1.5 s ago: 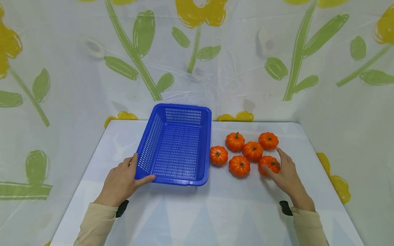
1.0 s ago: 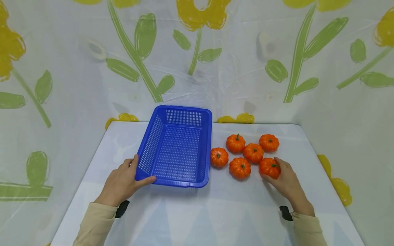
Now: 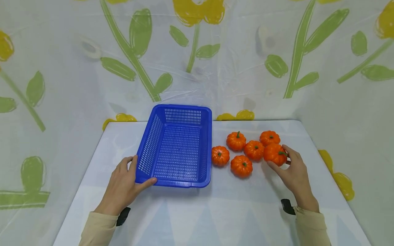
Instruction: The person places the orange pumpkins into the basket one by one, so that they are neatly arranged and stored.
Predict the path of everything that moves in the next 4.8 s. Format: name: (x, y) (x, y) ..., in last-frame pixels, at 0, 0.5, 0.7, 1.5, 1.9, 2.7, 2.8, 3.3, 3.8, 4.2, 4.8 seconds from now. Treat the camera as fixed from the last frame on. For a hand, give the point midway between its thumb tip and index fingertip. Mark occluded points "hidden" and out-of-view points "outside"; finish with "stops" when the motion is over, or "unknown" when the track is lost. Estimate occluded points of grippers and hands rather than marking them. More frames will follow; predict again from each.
small orange pumpkin: (275, 155) (260, 148) (252, 145) (202, 141) (180, 136) (161, 151) (160, 154) (159, 163) stops
right hand: (275, 155) (260, 147) (251, 145) (201, 141) (177, 136) (157, 151) (157, 154) (156, 163) (156, 164) (156, 161) (156, 154)

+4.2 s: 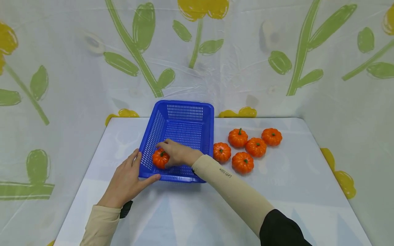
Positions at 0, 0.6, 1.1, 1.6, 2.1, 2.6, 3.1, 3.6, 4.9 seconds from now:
small orange pumpkin: (243, 163) (243, 163) (243, 163) (243, 163) (243, 163) (243, 163) (240, 161) (240, 162) (235, 154)
right hand: (158, 157) (158, 149) (171, 143) (199, 137) (223, 140) (234, 150) (237, 160) (238, 163) (235, 156)

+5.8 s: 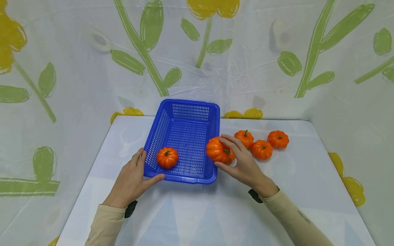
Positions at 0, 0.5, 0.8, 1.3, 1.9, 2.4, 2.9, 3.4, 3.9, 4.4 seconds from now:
small orange pumpkin: (218, 150) (201, 151) (196, 152) (192, 156) (190, 162) stops
right hand: (216, 153) (198, 153) (192, 153) (187, 158) (186, 164) (185, 165) (185, 164) (183, 161) (215, 143) (224, 152)

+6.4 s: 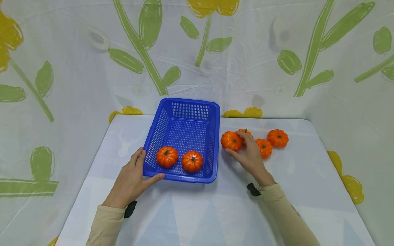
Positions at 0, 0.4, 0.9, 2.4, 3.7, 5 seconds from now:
small orange pumpkin: (231, 142) (224, 134) (215, 120) (177, 129) (174, 138) (177, 139)
right hand: (230, 142) (223, 133) (212, 119) (174, 128) (171, 138) (170, 134)

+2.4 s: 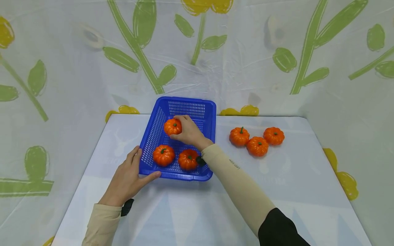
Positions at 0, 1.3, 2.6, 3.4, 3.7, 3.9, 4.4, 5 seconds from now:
small orange pumpkin: (173, 128) (170, 137) stops
right hand: (170, 126) (167, 137) (167, 132) (174, 142) (185, 148) (203, 147) (246, 142) (258, 141)

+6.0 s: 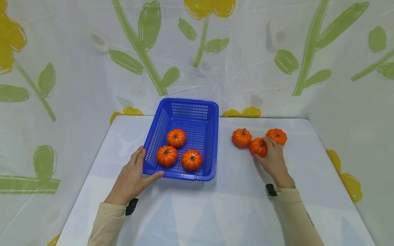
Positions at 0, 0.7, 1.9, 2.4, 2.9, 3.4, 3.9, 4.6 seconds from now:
small orange pumpkin: (258, 147) (259, 147) (263, 140) (241, 133) (222, 124) (205, 123) (197, 127) (195, 136)
right hand: (259, 148) (259, 148) (263, 142) (240, 134) (220, 126) (203, 124) (194, 129) (191, 137)

